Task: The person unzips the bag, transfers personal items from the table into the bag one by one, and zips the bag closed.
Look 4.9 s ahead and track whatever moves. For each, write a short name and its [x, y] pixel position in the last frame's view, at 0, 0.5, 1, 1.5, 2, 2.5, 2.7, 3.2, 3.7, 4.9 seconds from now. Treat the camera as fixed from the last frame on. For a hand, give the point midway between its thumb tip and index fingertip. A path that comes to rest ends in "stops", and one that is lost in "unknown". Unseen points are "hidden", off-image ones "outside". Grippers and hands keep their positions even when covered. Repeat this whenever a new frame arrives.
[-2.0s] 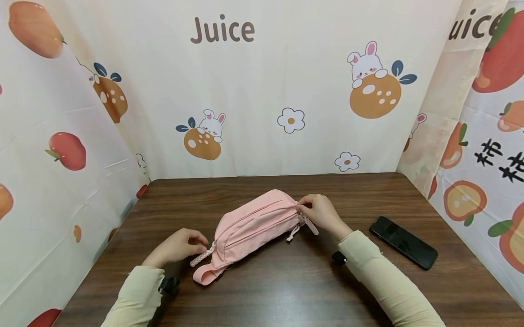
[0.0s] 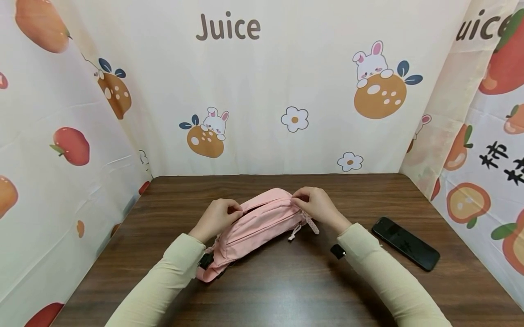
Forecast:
right hand: [291, 202] [275, 200] [273, 204] [268, 210] [260, 215] [261, 216] [263, 219] [267, 224] [269, 215] [358, 195]

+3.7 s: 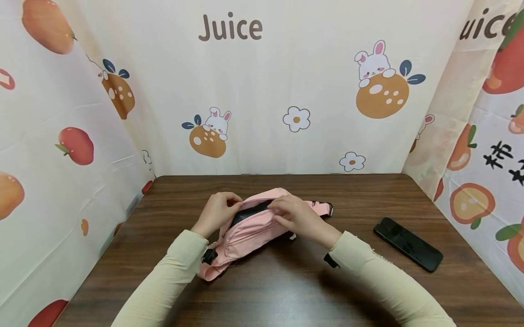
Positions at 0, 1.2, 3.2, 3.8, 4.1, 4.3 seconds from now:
right hand: [270, 214] [360, 195] [432, 255] stops

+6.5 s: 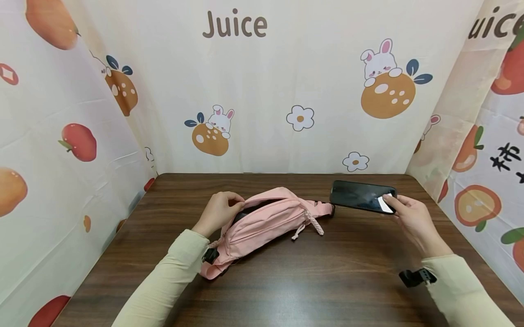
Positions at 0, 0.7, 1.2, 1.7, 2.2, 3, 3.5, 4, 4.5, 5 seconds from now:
black smartphone: [363, 197] [314, 184] [289, 183] [279, 190] [277, 198] [276, 206] [270, 206] [262, 208] [260, 209] [258, 209]
right hand: [388, 198] [335, 181] [308, 183] [297, 186] [294, 192] [293, 198] [286, 199] [279, 204] stops

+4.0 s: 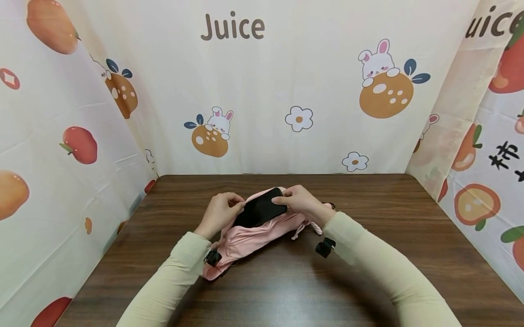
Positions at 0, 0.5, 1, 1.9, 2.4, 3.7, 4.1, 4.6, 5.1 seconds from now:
left hand: [244, 205] [244, 205] [244, 205] [244, 204] [243, 202] [244, 204] [242, 205] [244, 211] [238, 216]
right hand: [278, 204] [277, 206] [278, 203] [278, 204] [280, 207] [279, 212] [279, 209] [278, 204] [268, 199]

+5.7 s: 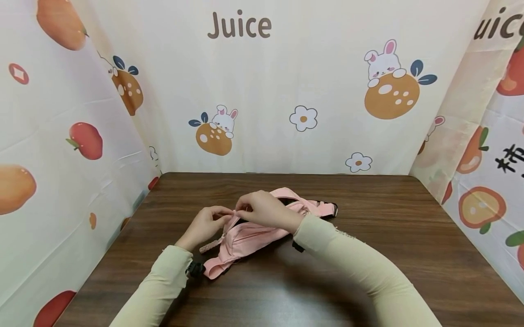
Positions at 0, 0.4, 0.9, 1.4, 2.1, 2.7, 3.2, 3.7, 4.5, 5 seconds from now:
left hand: [231, 217] [229, 217] [229, 218] [228, 218] [225, 220] [225, 223] [225, 223] [224, 229] [227, 238] [227, 239]
right hand: [235, 215] [224, 236] [224, 244] [222, 244] [221, 238] [220, 232] [220, 233] [219, 227] [222, 216] [223, 216]

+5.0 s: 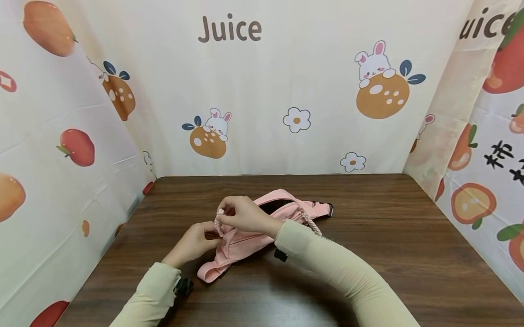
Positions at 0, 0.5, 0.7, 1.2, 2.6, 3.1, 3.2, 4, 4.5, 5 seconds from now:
right hand: [217, 219] [225, 214] [229, 212] [235, 209] [264, 195] [265, 196] [266, 195] [283, 191] [296, 189] [306, 189]

